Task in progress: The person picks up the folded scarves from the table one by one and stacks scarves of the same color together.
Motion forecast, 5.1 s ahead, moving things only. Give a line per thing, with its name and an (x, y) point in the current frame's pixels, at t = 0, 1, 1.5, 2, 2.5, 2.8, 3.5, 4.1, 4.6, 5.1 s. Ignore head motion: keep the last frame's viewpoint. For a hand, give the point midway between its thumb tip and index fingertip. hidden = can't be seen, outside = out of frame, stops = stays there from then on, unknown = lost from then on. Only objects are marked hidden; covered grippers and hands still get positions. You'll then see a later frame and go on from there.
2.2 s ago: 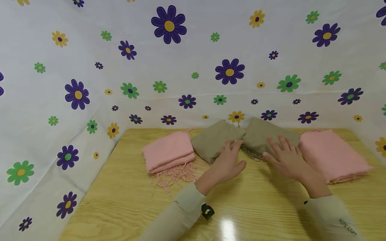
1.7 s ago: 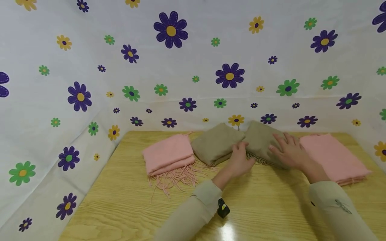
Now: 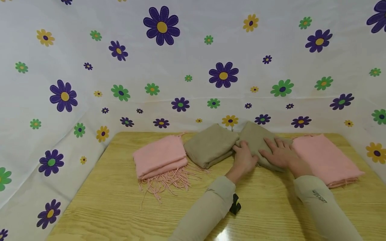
folded pink scarf: (326, 159) (326, 159) (329, 161) (330, 163) (331, 165) (331, 165) (330, 166) (332, 167) stops

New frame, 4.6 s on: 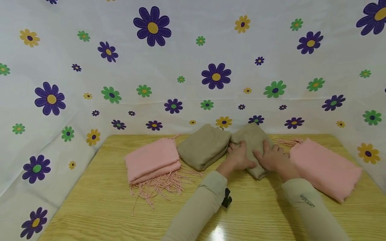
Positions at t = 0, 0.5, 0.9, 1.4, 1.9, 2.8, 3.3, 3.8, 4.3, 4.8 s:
folded khaki scarf: (252, 147) (252, 147) (253, 147) (253, 148) (254, 148) (254, 149) (256, 149) (257, 150) (256, 152) (257, 154)
left hand: (239, 149) (239, 150) (238, 150) (236, 147) (234, 147) (234, 145) (242, 141) (240, 142) (239, 144) (239, 146)
right hand: (250, 143) (250, 144) (251, 144) (249, 144) (255, 139) (252, 143) (255, 142) (259, 139) (254, 145) (254, 148)

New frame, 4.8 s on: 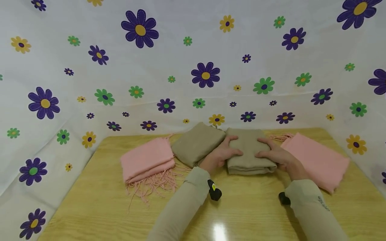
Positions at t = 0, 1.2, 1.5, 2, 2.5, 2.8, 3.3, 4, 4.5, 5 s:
folded khaki scarf: (249, 150) (250, 155) (250, 155) (250, 158) (251, 158) (251, 158) (253, 159) (255, 154) (254, 153) (252, 152)
left hand: (232, 143) (232, 148) (233, 149) (233, 151) (233, 151) (233, 151) (234, 151) (236, 148) (235, 146) (232, 145)
right hand: (246, 144) (247, 150) (246, 150) (247, 153) (248, 153) (249, 151) (254, 147) (257, 144) (255, 143) (252, 143)

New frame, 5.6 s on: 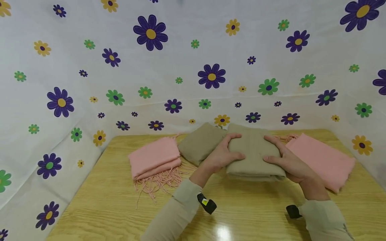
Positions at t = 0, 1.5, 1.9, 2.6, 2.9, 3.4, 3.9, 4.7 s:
folded khaki scarf: (253, 151) (247, 153) (247, 154) (245, 156) (244, 157) (244, 158) (243, 158) (239, 161)
left hand: (234, 143) (228, 146) (226, 147) (226, 150) (224, 150) (223, 150) (223, 151) (218, 154)
right hand: (253, 143) (246, 146) (245, 146) (243, 147) (242, 148) (242, 148) (241, 148) (237, 152)

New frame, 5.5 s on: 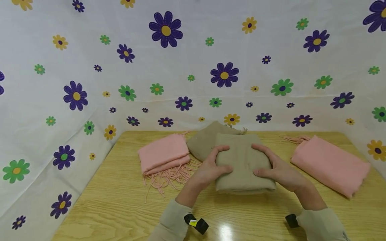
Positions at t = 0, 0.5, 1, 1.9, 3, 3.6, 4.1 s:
folded khaki scarf: (243, 163) (239, 165) (235, 166) (230, 169) (223, 167) (218, 165) (213, 164)
left hand: (223, 155) (219, 156) (216, 157) (211, 160) (205, 156) (201, 155) (197, 154)
right hand: (242, 154) (239, 157) (236, 159) (231, 162) (225, 162) (220, 161) (217, 159)

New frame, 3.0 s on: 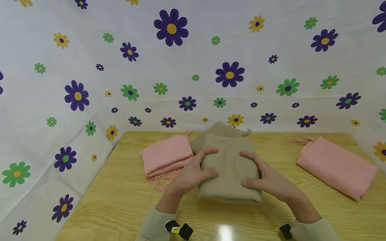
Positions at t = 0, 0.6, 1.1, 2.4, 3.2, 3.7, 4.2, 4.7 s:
folded khaki scarf: (230, 168) (224, 167) (219, 165) (216, 163) (212, 167) (211, 170) (212, 172) (213, 177)
left hand: (211, 158) (207, 156) (202, 155) (199, 152) (194, 159) (192, 162) stops
right hand: (231, 163) (227, 162) (223, 160) (219, 158) (217, 162) (217, 163) (220, 161) (220, 166)

